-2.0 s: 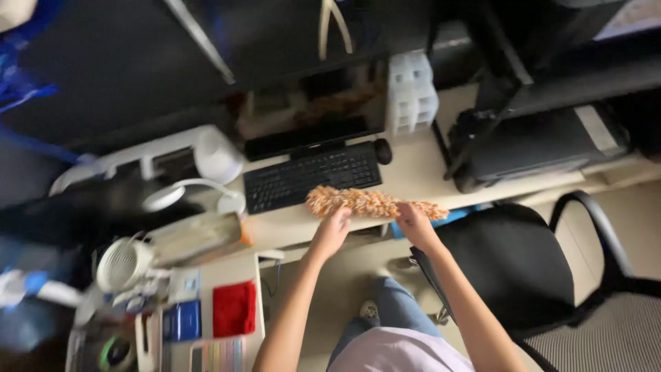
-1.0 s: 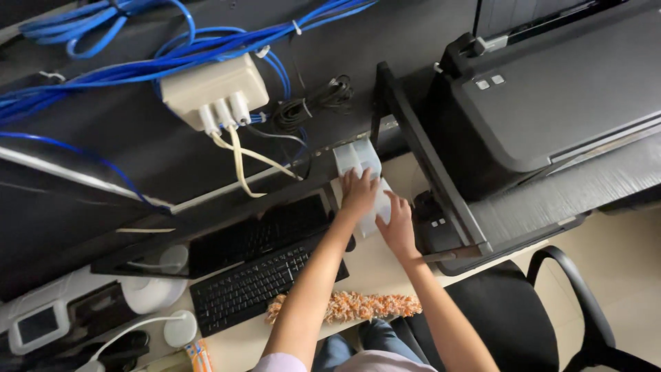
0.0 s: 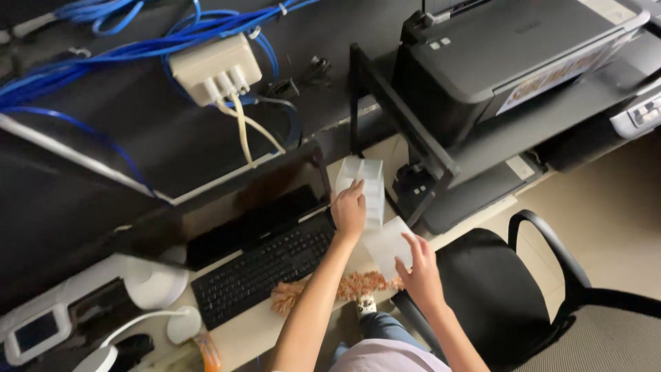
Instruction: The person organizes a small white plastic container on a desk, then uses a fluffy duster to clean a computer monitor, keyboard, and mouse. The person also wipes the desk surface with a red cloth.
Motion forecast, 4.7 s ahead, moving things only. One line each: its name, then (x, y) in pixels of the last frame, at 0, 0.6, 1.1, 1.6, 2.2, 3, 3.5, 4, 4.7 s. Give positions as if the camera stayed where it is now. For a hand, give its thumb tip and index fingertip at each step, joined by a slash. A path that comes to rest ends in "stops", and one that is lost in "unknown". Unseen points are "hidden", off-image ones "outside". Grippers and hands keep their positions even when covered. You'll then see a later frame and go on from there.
translucent white plastic organizer: (360, 189) (262, 306) outside outside outside outside outside outside outside
translucent white plastic organizer: (390, 247) (352, 293) outside outside outside outside outside outside outside
left hand: (360, 195)/(362, 181) (266, 302)/(261, 289) outside outside outside outside outside outside outside
right hand: (397, 261)/(404, 233) (366, 296)/(371, 267) outside outside outside outside outside outside outside

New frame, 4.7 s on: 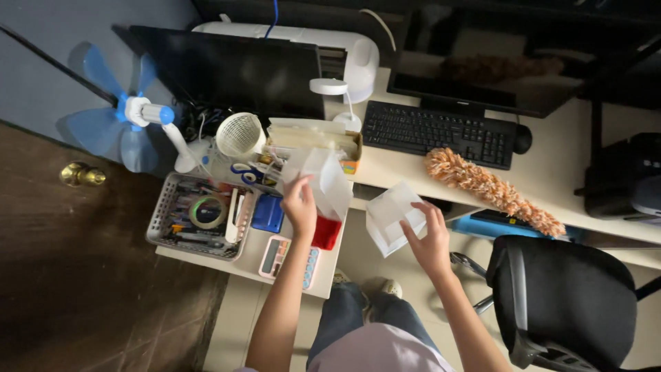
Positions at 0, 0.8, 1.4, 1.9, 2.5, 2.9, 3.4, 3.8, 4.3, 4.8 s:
translucent white plastic organizer: (318, 181) (319, 161) stops
translucent white plastic organizer: (396, 218) (359, 208) (346, 204) (335, 206) (310, 199) stops
red cloth: (326, 231) (326, 231) (324, 226) (317, 231) (292, 230) (295, 240) (296, 250) (294, 254) (283, 257) (249, 216)
left hand: (305, 185)/(308, 176) (302, 190)/(302, 187) (320, 218)/(312, 218) (314, 221)/(304, 219) (285, 228)/(274, 221) (286, 236)/(272, 221) (282, 250)/(282, 242) (283, 263)/(290, 250) (277, 263)/(268, 251) (252, 230)/(228, 220)
right hand: (403, 223)/(416, 204) (365, 208)/(371, 172) (358, 208)/(350, 181) (346, 207)/(340, 180) (341, 215)/(345, 170) (330, 209)/(329, 179) (336, 236)/(326, 227) (310, 239)/(310, 233) (291, 260)/(287, 251) (261, 235)/(269, 200)

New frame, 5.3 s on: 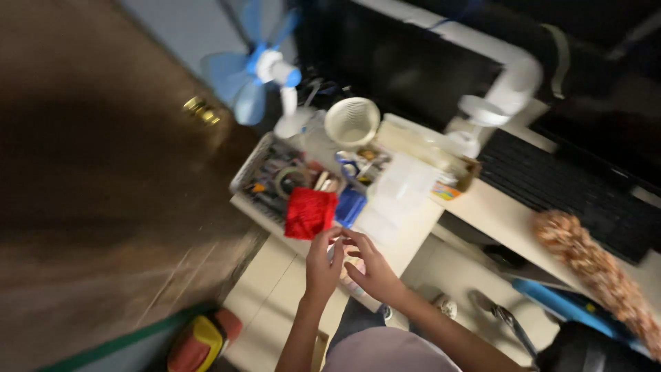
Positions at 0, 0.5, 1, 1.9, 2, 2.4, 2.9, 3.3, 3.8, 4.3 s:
orange and white fluffy duster: (601, 275) (601, 275) (595, 275) outside outside outside outside outside outside outside
black computer mouse: (650, 232) (650, 232) (650, 232) (650, 232) (650, 232) (650, 232) (658, 246) outside outside outside
left hand: (338, 242)/(337, 230) (512, 283)/(522, 261) (556, 295)/(553, 277) (642, 297)/(646, 299) (635, 287)/(641, 288) outside (649, 252)/outside (647, 255)/outside outside outside
right hand: (346, 266)/(345, 230) (512, 293)/(525, 267) (594, 313)/(629, 300) (639, 315)/(643, 308) (645, 308)/(650, 305) (635, 270)/(631, 271) outside outside outside outside

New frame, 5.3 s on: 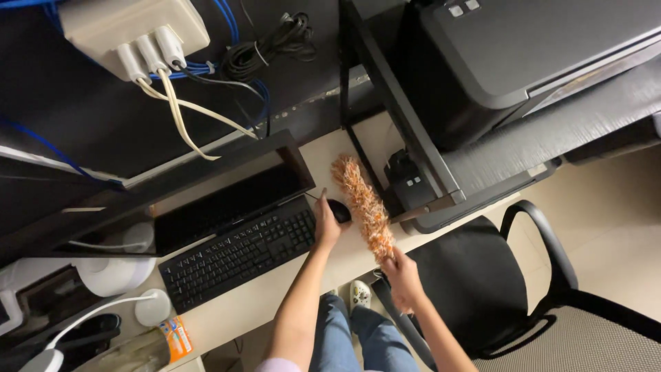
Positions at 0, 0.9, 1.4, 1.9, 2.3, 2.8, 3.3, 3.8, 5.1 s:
orange and white fluffy duster: (369, 217) (294, 218) (174, 187) (201, 159) (167, 191) (208, 101) (160, 195) (182, 220) (228, 249)
left hand: (352, 223)/(324, 188) (239, 243)/(235, 232) (156, 264)/(156, 248) (117, 268)/(124, 251) (124, 258)/(133, 245) (116, 260)/(129, 246) (90, 256)/(99, 243) (29, 277)/outside (135, 243)/(105, 219)
right hand: (385, 258)/(384, 250) (332, 272)/(333, 259) (239, 240)/(229, 212) (224, 235)/(212, 203) (233, 251)/(222, 212) (295, 173)/(277, 142) (261, 227)/(228, 198) (252, 245)/(221, 218) (253, 309)/(244, 278)

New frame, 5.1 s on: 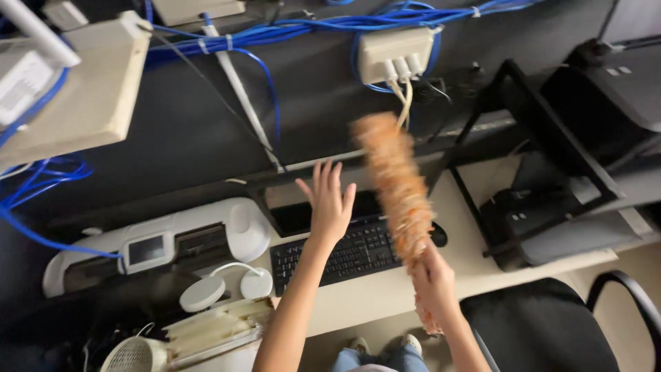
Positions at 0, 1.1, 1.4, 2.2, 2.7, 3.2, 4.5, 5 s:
orange and white fluffy duster: (407, 212) (461, 238) (443, 255) (369, 245) (351, 224) (377, 218) (366, 209) (373, 222)
left hand: (353, 186)/(337, 165) (392, 175)/(391, 154) (391, 179)/(392, 151) (283, 210)/(279, 198) (258, 214)/(249, 205) (264, 210)/(254, 204) (346, 218)/(355, 203) (361, 225)/(377, 214)
right hand: (416, 264)/(413, 238) (464, 279)/(468, 256) (441, 272)/(436, 266) (407, 265)/(407, 251) (368, 217)/(357, 213) (404, 211)/(390, 206) (381, 272)/(374, 263) (410, 277)/(400, 270)

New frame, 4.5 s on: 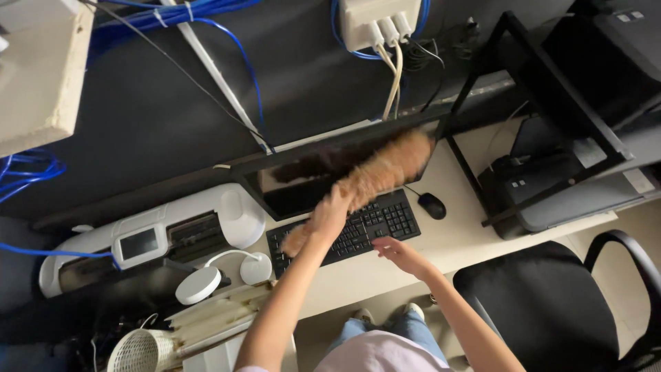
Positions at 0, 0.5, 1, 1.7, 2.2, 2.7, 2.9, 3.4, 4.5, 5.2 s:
orange and white fluffy duster: (362, 188) (370, 200) (334, 237) (306, 293) (311, 241) (370, 172) (374, 161) (371, 157) (406, 192) (354, 208)
black computer monitor: (336, 168) (336, 168) (336, 168) (336, 168) (336, 168) (346, 185) (344, 184) (373, 196) (402, 237) (398, 247)
left hand: (341, 198)/(350, 182) (358, 205)/(374, 192) (328, 248)/(334, 230) (303, 284)/(287, 275) (315, 254)/(294, 243) (338, 172)/(321, 150) (343, 170)/(327, 152) (356, 208)/(341, 195) (377, 247)/(359, 242) (366, 255)/(359, 252)
right hand: (381, 251)/(373, 241) (411, 254)/(400, 247) (395, 259)/(386, 256) (336, 294)/(327, 295) (361, 286)/(348, 253) (414, 236)/(414, 198) (426, 220)/(423, 183) (427, 179)/(412, 148) (472, 200)/(446, 177) (416, 206)/(393, 192)

